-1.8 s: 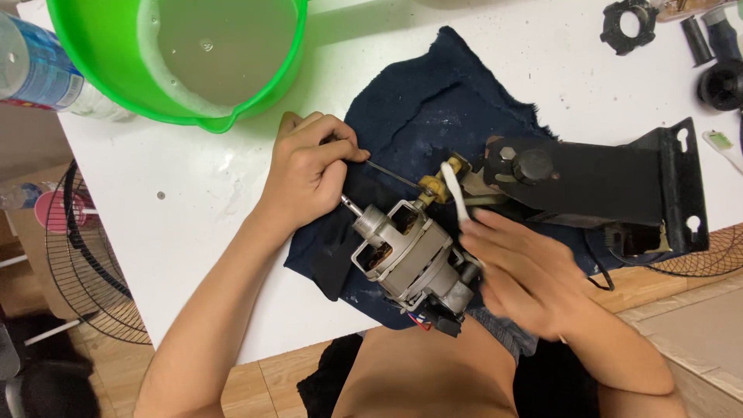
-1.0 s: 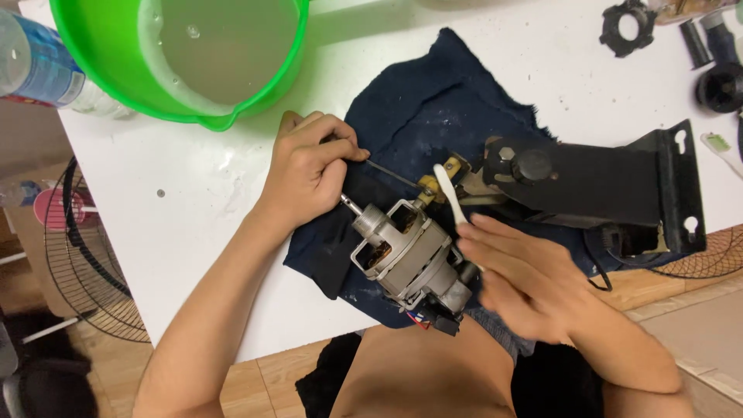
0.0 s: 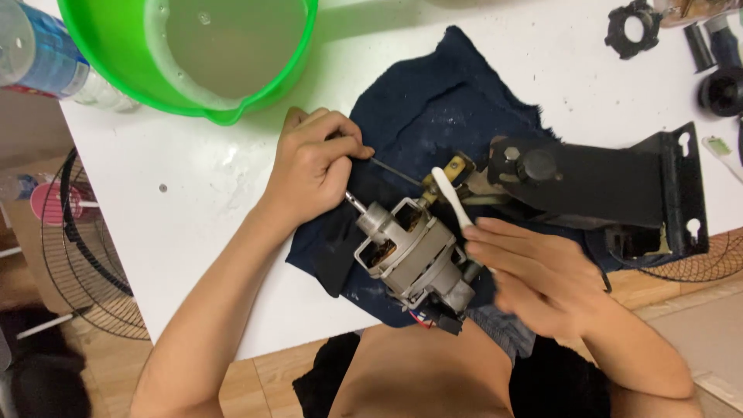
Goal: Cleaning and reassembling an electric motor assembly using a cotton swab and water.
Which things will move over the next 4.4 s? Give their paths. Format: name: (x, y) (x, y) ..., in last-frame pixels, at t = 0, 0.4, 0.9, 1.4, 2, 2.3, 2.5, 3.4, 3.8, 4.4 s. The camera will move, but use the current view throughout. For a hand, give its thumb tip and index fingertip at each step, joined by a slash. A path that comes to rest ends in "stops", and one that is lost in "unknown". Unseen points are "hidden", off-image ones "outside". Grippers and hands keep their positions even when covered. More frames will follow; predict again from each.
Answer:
white toothbrush: (466, 223) (474, 241) (468, 218) (458, 220) (459, 221) (495, 236) (528, 206) (485, 169) (496, 175) (502, 182)
right hand: (500, 267)/(475, 247) (520, 287)/(509, 279) (509, 272)/(503, 255) (503, 258)/(481, 237) (499, 260)/(498, 258) (547, 281)/(528, 261) (582, 228)/(551, 231) (504, 181)/(502, 184) (524, 195)/(515, 195) (542, 191)/(522, 195)

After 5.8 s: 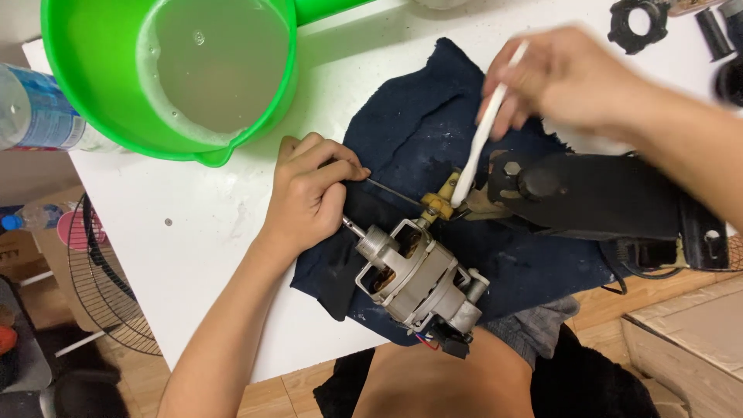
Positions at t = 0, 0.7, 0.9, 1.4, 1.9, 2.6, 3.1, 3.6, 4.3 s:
white toothbrush: (488, 122) (498, 133) (495, 131) (548, 117) (514, 175) (523, 130) (501, 178) (504, 138) (465, 163)
left hand: (327, 175)/(363, 183) (332, 173)/(365, 184) (335, 172)/(367, 182) (336, 186)/(367, 180) (363, 187)/(378, 176) (373, 190)/(372, 184) (369, 186)/(370, 184) stops
right hand: (496, 73)/(489, 96) (519, 82)/(509, 106) (525, 63)/(515, 88) (575, 80)/(565, 101) (557, 96)/(540, 118) (543, 95)/(529, 119) (551, 92)/(535, 117) (531, 92)/(518, 115) (496, 112)/(474, 135)

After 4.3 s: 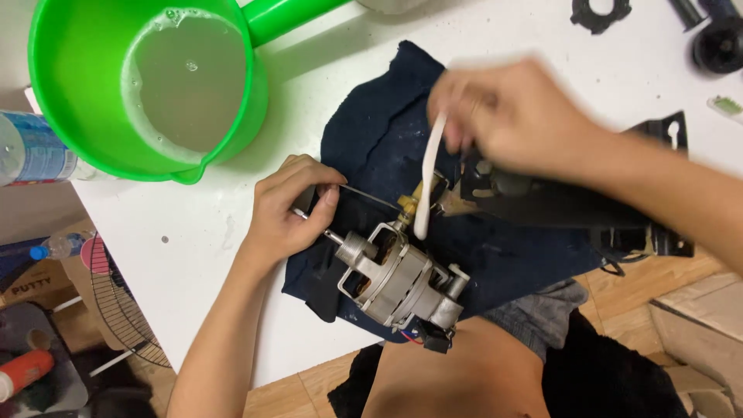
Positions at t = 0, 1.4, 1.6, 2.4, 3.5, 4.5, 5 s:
white toothbrush: (431, 160) (222, 84) stops
black cloth strip: (325, 274) (325, 274) (325, 274) (325, 274) (325, 274) (282, 302) (193, 352)
left hand: (334, 187)/(342, 186) (338, 192)/(348, 186) (339, 191)/(348, 187) (342, 196)/(337, 177) (403, 310)/(391, 312) (237, 345)/(226, 342) unknown
right hand: (451, 109)/(434, 133) (288, 91)/(324, 33) unknown

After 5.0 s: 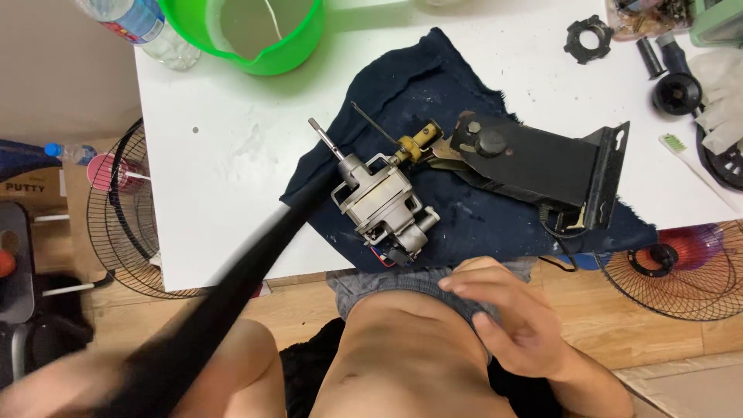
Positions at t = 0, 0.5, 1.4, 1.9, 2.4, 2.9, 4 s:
black cloth strip: (183, 199) (112, 230) (421, 322) (440, 275) (432, 261) (435, 274) (486, 221)
right hand: (479, 317)/(455, 294) (371, 275)/(361, 261) (424, 399)/(410, 319) (466, 287)/(477, 304) (472, 262)/(466, 282) (445, 266)/(436, 282) (478, 220)/(508, 249)

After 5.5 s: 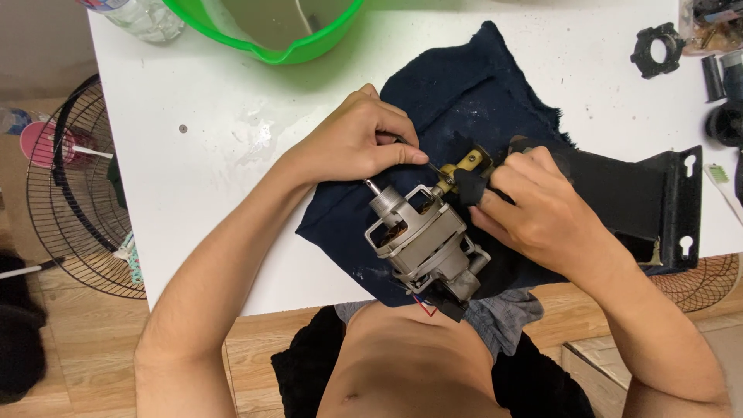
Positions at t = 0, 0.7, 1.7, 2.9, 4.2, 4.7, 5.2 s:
black cloth strip: (482, 215) (477, 209) (482, 207) (500, 223) (503, 213) stops
right hand: (468, 198)/(497, 207) (464, 188)/(491, 198) (483, 178)/(486, 171) (475, 184)/(483, 178) (453, 160)/(493, 177) (447, 164)/(494, 178) (448, 157)/(488, 179)

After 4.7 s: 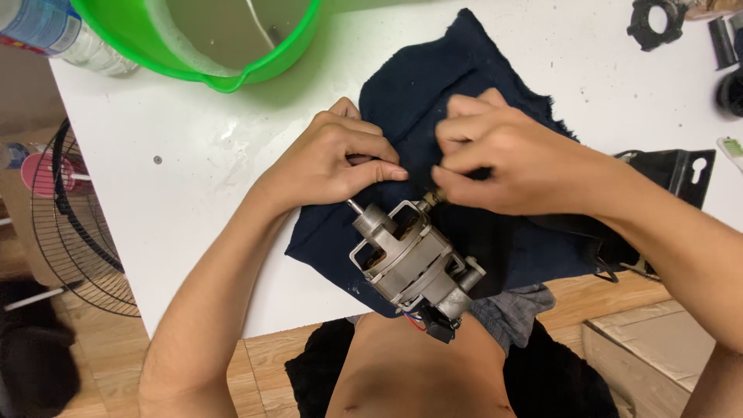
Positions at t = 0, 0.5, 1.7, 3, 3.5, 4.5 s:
black cloth strip: (485, 230) (488, 221) (490, 223) (453, 201) (462, 206) (550, 251)
left hand: (407, 178)/(393, 175) (408, 178)/(394, 176) (407, 177)/(397, 174) (442, 157)/(435, 167) (442, 160)/(416, 152) (449, 220)/(440, 145)
right hand: (427, 176)/(478, 187) (429, 166)/(475, 185) (424, 159)/(472, 185) (461, 205)/(462, 219) (477, 213)/(489, 243) (604, 248)/(592, 246)

